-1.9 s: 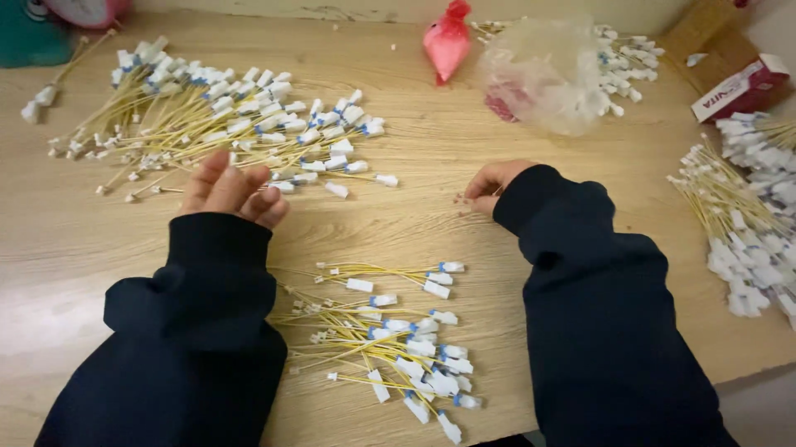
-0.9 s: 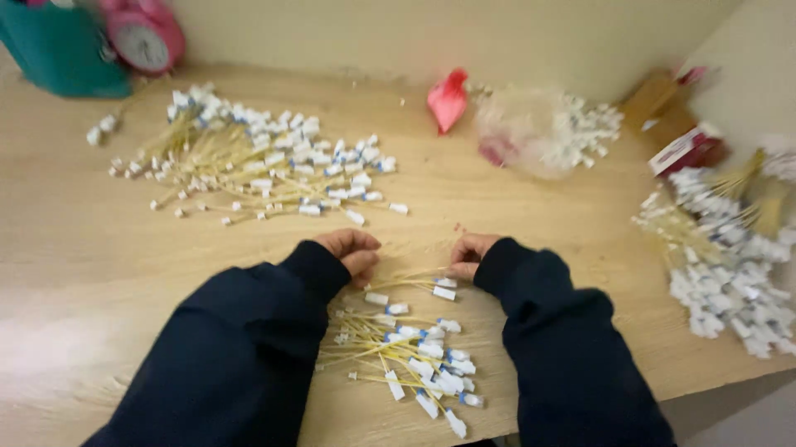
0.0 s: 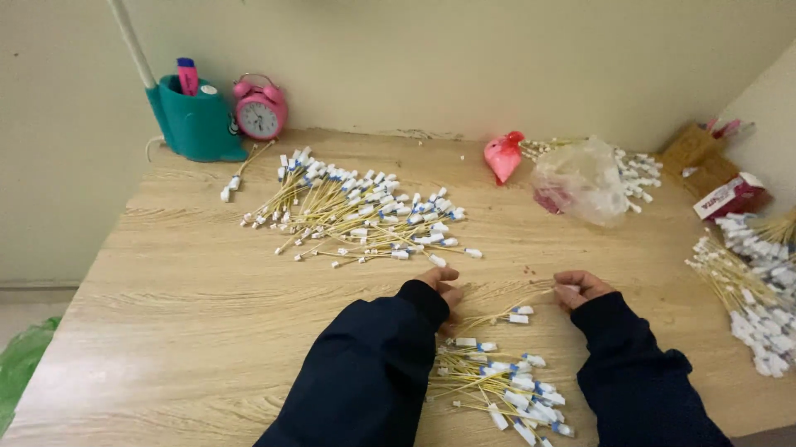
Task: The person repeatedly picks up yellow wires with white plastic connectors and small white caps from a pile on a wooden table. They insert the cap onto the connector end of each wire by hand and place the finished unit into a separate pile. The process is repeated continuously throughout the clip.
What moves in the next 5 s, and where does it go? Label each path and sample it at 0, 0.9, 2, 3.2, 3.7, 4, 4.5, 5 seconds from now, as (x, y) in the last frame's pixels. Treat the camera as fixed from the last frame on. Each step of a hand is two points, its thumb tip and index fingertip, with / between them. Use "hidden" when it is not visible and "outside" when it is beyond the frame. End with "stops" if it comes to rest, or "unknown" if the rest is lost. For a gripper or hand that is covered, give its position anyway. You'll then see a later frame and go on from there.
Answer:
yellow wire with white connector: (512, 293) (501, 260) (497, 257) (489, 263) (471, 269) (460, 256) (453, 265) (454, 276)
left hand: (463, 294)/(456, 278) (461, 281)/(449, 258) (447, 265)/(451, 262) (440, 270)/(437, 265) (437, 272)/(436, 265) (438, 277)/(435, 268) (443, 268)/(442, 265) (449, 268)/(448, 269)
right hand: (556, 288)/(560, 277) (544, 250)/(545, 250) (546, 247)/(538, 239) (536, 260)/(535, 247) (530, 284)/(529, 279) (526, 290)/(529, 289) (466, 253)/(466, 255) (465, 261)/(463, 260)

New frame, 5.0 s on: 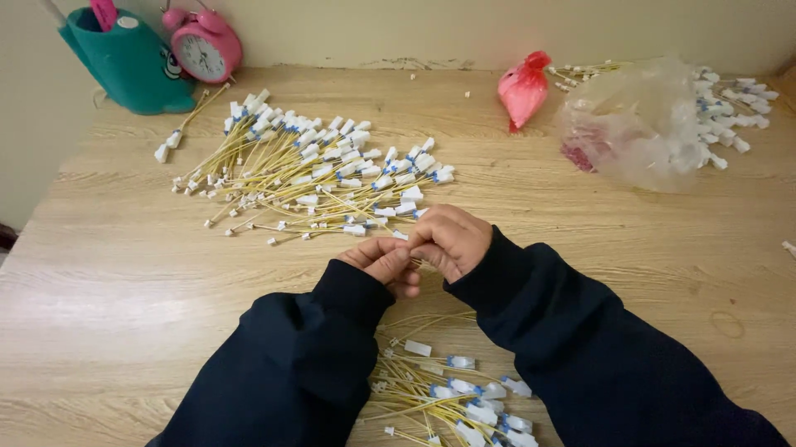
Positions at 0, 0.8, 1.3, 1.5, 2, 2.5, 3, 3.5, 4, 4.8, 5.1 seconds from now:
yellow wire with white connector: (414, 260) (417, 254) (439, 251) (435, 252) (436, 251) (435, 250) (434, 251) (445, 250) (444, 248) (433, 246) (441, 246)
left hand: (407, 250)/(408, 249) (405, 247)/(407, 243) (414, 248)/(409, 232) (409, 251)/(405, 233) (408, 249)/(405, 234) (406, 250)/(402, 235) (409, 250)/(405, 236) (406, 250)/(404, 234) (408, 249)/(406, 234) (402, 247)/(396, 231) (405, 249)/(400, 231)
right hand: (408, 248)/(409, 246) (420, 254)/(431, 264) (425, 279)/(445, 264) (416, 255)/(413, 254) (419, 255)/(411, 253) (419, 248)/(399, 228) (419, 249)/(402, 223) (425, 245)/(398, 226) (429, 247)/(405, 224) (416, 248)/(400, 217) (422, 248)/(408, 207)

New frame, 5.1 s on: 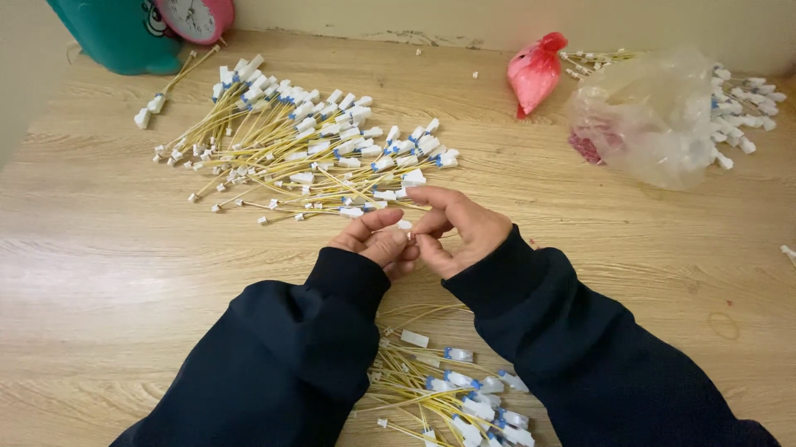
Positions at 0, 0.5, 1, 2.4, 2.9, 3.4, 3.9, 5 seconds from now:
yellow wire with white connector: (442, 235) (437, 236) (434, 230) (437, 230) (441, 235) (441, 225) (440, 230) (395, 202)
left hand: (403, 236)/(398, 217) (403, 236)/(398, 216) (398, 235)/(398, 215) (401, 234)/(396, 212) (408, 241)/(402, 214) (407, 237)/(401, 202) (410, 240)/(403, 202) (392, 216)/(392, 188)
right hand: (422, 236)/(410, 192) (422, 235)/(410, 195) (415, 235)/(407, 190) (419, 233)/(414, 187) (426, 238)/(417, 190) (430, 222)/(433, 170) (421, 235)/(422, 183) (438, 222)/(432, 176)

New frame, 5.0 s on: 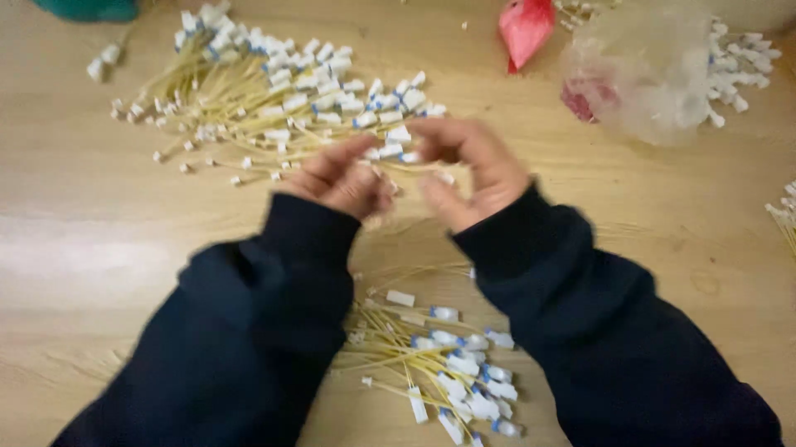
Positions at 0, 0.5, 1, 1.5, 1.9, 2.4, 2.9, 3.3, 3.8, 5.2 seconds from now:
yellow wire with white connector: (417, 267) (418, 266) (463, 199) (458, 196) (442, 200) (438, 196) (441, 210) (426, 234) (427, 240) (440, 256)
left hand: (375, 173)/(375, 144) (334, 153)/(309, 117) (394, 195)/(405, 182) (396, 199)/(403, 190) (384, 210)/(386, 194) (383, 203)/(386, 193) (390, 207)/(392, 195) (408, 212)/(410, 206) (412, 216)/(415, 218) (408, 213)/(411, 218)
right hand: (423, 176)/(416, 124) (449, 269)/(455, 259) (495, 200)/(498, 192) (500, 201)/(501, 195) (577, 197)/(576, 182) (528, 206)/(529, 201) (519, 216)/(527, 214) (417, 205)/(418, 207) (418, 209)/(421, 200) (412, 214)/(405, 195)

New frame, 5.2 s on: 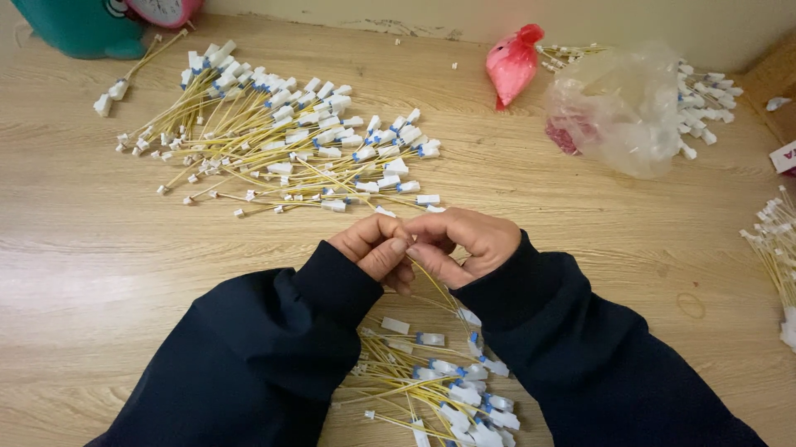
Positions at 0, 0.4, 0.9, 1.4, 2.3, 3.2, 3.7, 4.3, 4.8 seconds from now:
yellow wire with white connector: (438, 284) (439, 289) (437, 292) (439, 279) (441, 246) (441, 251) (449, 241) (457, 248) (456, 248)
right hand: (410, 244)/(403, 226) (406, 254)/(393, 257) (414, 254)/(402, 261) (431, 238)/(419, 235) (418, 234)/(415, 230) (420, 237)/(414, 228) (418, 237)/(411, 227) (424, 251)/(418, 239) (426, 250)/(419, 238)

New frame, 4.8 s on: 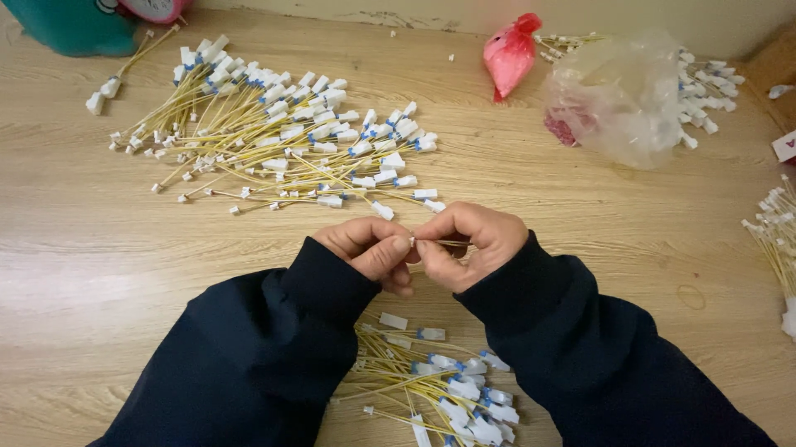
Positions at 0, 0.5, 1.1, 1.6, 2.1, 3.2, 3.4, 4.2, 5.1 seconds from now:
yellow wire with white connector: (453, 243) (454, 244) (447, 242) (448, 245) (444, 245) (308, 198) stops
yellow wire with white connector: hidden hidden hidden hidden hidden (449, 222) (454, 230) (438, 231) (437, 260)
left hand: (411, 241)/(414, 243) (410, 236)/(417, 237) (399, 230)/(408, 232) (403, 234)/(410, 236) (403, 236)/(407, 234) (382, 232)/(391, 220) (379, 230)/(387, 219) (364, 218)/(372, 214) (384, 241)/(388, 236)
right hand: (422, 246)/(416, 234) (421, 241)/(416, 232) (415, 240)/(408, 229) (416, 240)/(413, 226) (422, 232)/(422, 229) (515, 244)/(520, 217) (515, 241)/(523, 222) (498, 254)/(506, 252) (504, 226)/(504, 225)

